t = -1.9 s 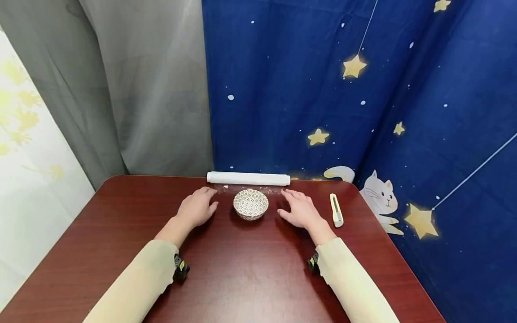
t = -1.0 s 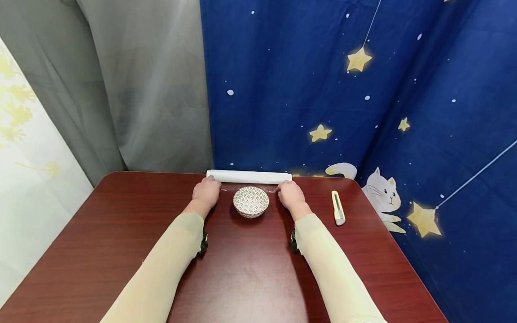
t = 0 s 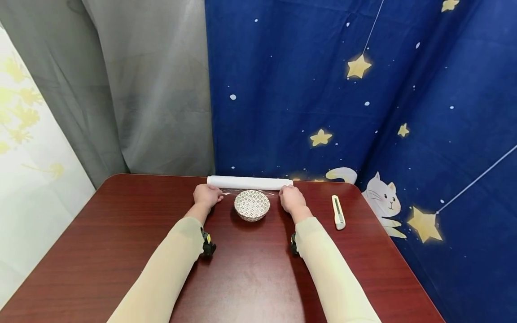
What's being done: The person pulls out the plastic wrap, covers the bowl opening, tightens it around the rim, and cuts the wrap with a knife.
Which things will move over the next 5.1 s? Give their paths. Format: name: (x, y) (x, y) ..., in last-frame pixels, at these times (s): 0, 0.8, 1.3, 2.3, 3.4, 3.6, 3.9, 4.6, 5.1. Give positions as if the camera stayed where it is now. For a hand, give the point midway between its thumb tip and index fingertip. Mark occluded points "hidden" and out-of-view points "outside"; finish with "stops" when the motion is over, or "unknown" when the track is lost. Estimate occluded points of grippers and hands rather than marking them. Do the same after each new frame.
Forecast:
left hand: (216, 193) (217, 190) (218, 190) (215, 178) (215, 169) (213, 167) (213, 164) (211, 157) (210, 157)
right hand: (278, 197) (277, 194) (276, 191) (277, 181) (281, 171) (282, 169) (284, 167) (287, 161) (288, 161)

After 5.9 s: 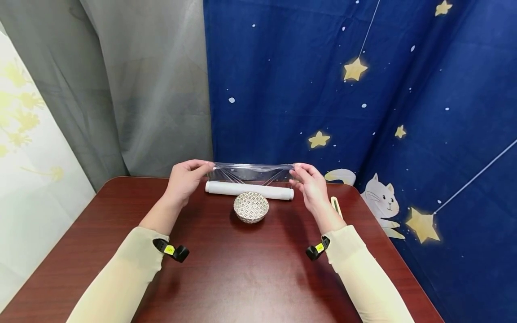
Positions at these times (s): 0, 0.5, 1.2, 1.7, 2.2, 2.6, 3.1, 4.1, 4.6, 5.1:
left hand: (208, 166) (209, 162) (207, 169) (205, 180) (203, 203) (203, 219) (202, 228) (204, 234) (208, 229) (210, 233)
right hand: (291, 166) (293, 163) (297, 170) (299, 186) (298, 206) (295, 220) (293, 229) (286, 234) (285, 236) (278, 235)

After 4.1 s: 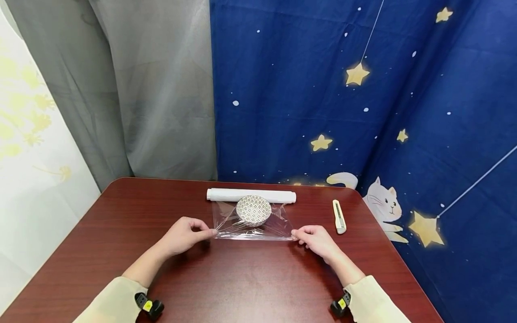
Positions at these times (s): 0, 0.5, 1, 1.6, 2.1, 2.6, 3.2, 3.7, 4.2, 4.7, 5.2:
left hand: (207, 236) (211, 232) (212, 235) (213, 230) (214, 233) (217, 227) (223, 213) (227, 205) (230, 205) (227, 205) (232, 211)
right hand: (289, 237) (288, 239) (281, 238) (278, 237) (280, 234) (277, 226) (273, 214) (266, 208) (264, 209) (266, 209) (262, 217)

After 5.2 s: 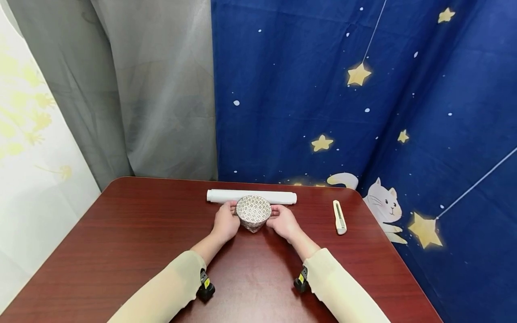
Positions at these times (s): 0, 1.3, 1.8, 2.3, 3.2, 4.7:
left hand: (232, 210) (239, 218) (236, 215) (233, 215) (233, 213) (248, 216)

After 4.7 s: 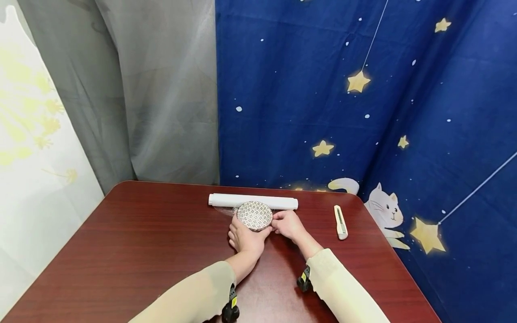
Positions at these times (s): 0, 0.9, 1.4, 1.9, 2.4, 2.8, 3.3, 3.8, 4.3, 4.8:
white roll of plastic wrap: (253, 199) (253, 199) (254, 201) (257, 200) (261, 200) (263, 201) (271, 204) (275, 210) (278, 215) (279, 219)
right hand: (266, 224) (277, 196) (272, 201) (277, 201) (283, 202) (285, 205) (290, 214) (290, 223) (283, 231) (280, 239)

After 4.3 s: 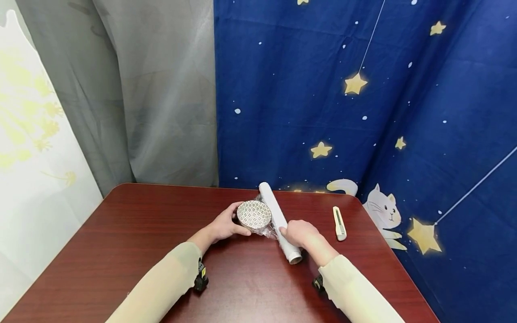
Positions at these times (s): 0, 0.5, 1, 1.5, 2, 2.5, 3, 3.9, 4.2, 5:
white roll of plastic wrap: (277, 216) (278, 220) (278, 220) (279, 221) (279, 221) (280, 221) (279, 221) (282, 221) (284, 220) (291, 221)
right hand: (281, 232) (278, 240) (277, 240) (280, 242) (281, 242) (281, 236) (273, 219) (273, 220) (275, 218) (284, 217)

